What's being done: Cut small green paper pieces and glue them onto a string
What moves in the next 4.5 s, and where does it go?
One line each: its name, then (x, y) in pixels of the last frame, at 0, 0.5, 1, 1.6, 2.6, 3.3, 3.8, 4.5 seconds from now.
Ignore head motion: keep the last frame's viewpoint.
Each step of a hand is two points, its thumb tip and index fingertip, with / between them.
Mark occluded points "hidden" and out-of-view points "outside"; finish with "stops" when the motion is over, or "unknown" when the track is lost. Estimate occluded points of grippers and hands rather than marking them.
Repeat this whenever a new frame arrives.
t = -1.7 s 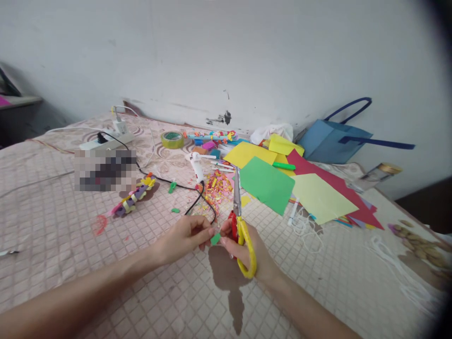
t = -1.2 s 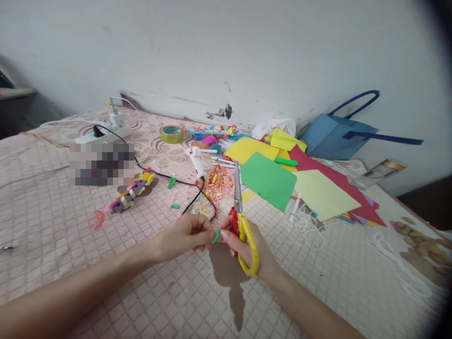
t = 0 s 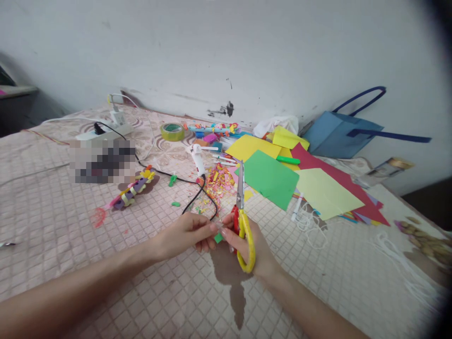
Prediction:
yellow and red handled scissors: (241, 212) (240, 212) (240, 213) (243, 211) (244, 210) (249, 206) (251, 205) (255, 203)
small green paper piece: (218, 237) (217, 238) (217, 233) (216, 228) (217, 232) (206, 232) (210, 214) (227, 217)
left hand: (222, 230)/(215, 245) (222, 238)/(212, 244) (220, 232)/(213, 238) (219, 225)/(210, 232) (220, 229)/(213, 235) (211, 233)/(201, 237) (213, 211)/(206, 216) (230, 215)/(222, 221)
right hand: (220, 230)/(224, 226) (219, 229)/(223, 227) (220, 232)/(223, 226) (222, 228)/(225, 226) (222, 228)/(225, 222) (228, 220)/(230, 220) (230, 218)/(232, 217) (234, 218)/(236, 214)

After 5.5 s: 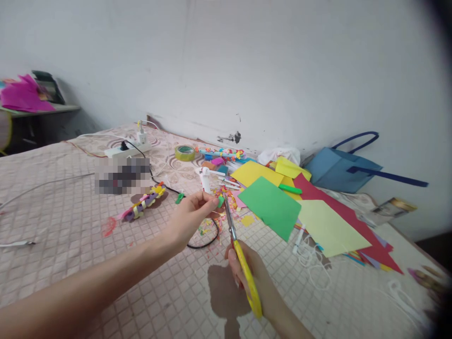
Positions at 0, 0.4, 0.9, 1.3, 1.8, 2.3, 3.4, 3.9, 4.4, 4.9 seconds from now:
right hand: (227, 250)/(229, 264) (220, 253)/(227, 266) (219, 255)/(225, 266) (217, 253)/(225, 264) (217, 252)/(227, 264) (217, 253)/(225, 264) (215, 252)/(227, 265) (220, 254)/(230, 265) (223, 255)/(231, 267) (223, 258)/(230, 269)

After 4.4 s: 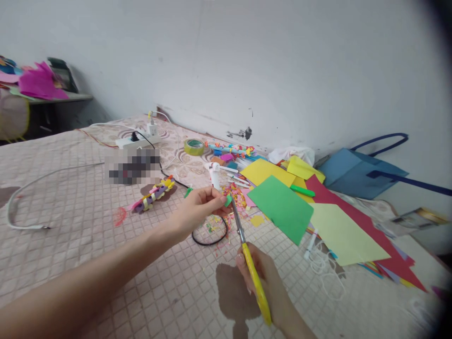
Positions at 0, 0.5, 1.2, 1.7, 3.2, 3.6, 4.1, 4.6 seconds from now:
yellow and red handled scissors: (244, 244) (244, 246) (243, 247) (243, 247) (245, 246) (245, 245) (245, 244) (271, 230)
small green paper piece: (228, 201) (226, 202) (225, 202) (225, 201) (228, 202) (228, 201) (227, 202) (243, 239)
left hand: (230, 199)/(225, 205) (228, 200)/(223, 205) (226, 200)/(221, 204) (227, 200)/(221, 204) (229, 201)/(222, 207) (228, 200)/(222, 206) (230, 201)/(223, 206) (245, 239)/(239, 244)
right hand: (234, 255)/(242, 267) (234, 257)/(240, 269) (233, 258)/(242, 273) (236, 256)/(239, 272) (235, 254)/(239, 267) (235, 256)/(238, 264) (241, 255)/(240, 267) (245, 246)/(249, 240)

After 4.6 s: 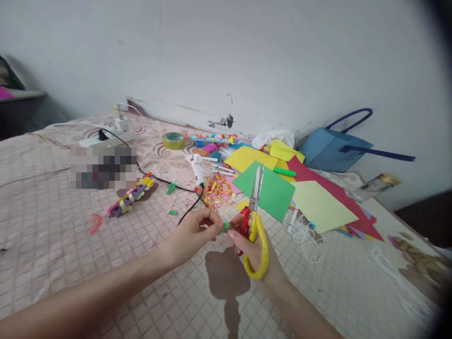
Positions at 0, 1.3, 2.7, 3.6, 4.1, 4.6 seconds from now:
yellow and red handled scissors: (252, 213) (249, 211) (239, 221) (236, 223) (229, 231) (228, 231)
small green paper piece: (225, 226) (225, 233) (214, 211) (213, 204) (203, 189) (203, 191)
left hand: (227, 225)/(222, 231) (227, 233)/(223, 234) (217, 208)/(210, 214) (216, 205)/(209, 210) (205, 189)/(198, 195) (206, 191)/(200, 197)
right hand: (228, 232)/(232, 226) (230, 227)/(231, 228) (225, 232)/(225, 238) (230, 228)/(224, 239) (223, 239)/(223, 250) (221, 240)/(224, 252)

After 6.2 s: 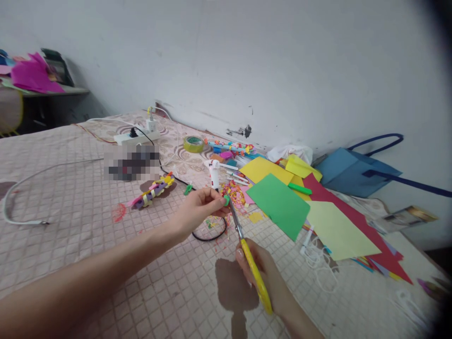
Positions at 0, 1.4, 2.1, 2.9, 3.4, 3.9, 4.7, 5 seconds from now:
yellow and red handled scissors: (242, 240) (242, 240) (258, 231) (266, 224) (266, 226) (262, 228) (243, 242) (243, 242)
small green paper piece: (227, 201) (225, 198) (234, 226) (239, 247) (236, 244) (237, 243) (226, 206) (225, 207)
left hand: (229, 199)/(222, 205) (228, 197)/(220, 201) (240, 224)/(230, 226) (243, 250)/(245, 249) (240, 247)/(240, 231) (241, 249)/(240, 237) (230, 207)/(223, 209) (229, 206)/(222, 208)
right hand: (233, 250)/(242, 263) (232, 249)/(243, 263) (243, 243)/(244, 254) (246, 243)/(247, 244) (242, 244)/(245, 242) (240, 247)/(243, 242) (237, 251)/(242, 267) (234, 252)/(245, 267)

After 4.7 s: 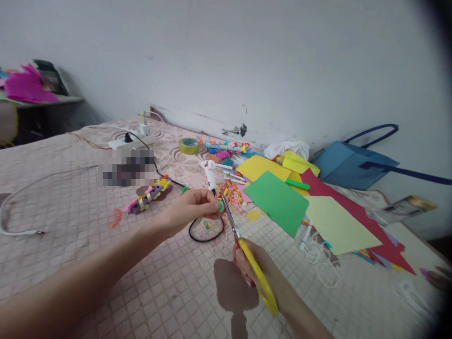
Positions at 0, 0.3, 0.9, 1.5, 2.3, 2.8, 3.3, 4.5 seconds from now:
yellow and red handled scissors: (240, 241) (240, 241) (240, 242) (240, 242) (240, 241) (239, 240) (238, 240) (258, 226)
small green paper piece: (220, 206) (220, 206) (219, 207) (219, 207) (221, 202) (221, 201) (221, 201) (233, 234)
left hand: (224, 207)/(218, 209) (224, 206)/(217, 208) (223, 207)/(216, 209) (223, 207)/(215, 209) (224, 202)/(217, 207) (223, 200)/(218, 206) (223, 201)/(219, 207) (239, 233)/(229, 236)
right hand: (233, 251)/(240, 266) (231, 251)/(243, 266) (231, 252)/(243, 265) (231, 252)/(242, 265) (231, 251)/(237, 264) (231, 252)/(239, 263) (231, 251)/(237, 260) (240, 241)/(243, 245)

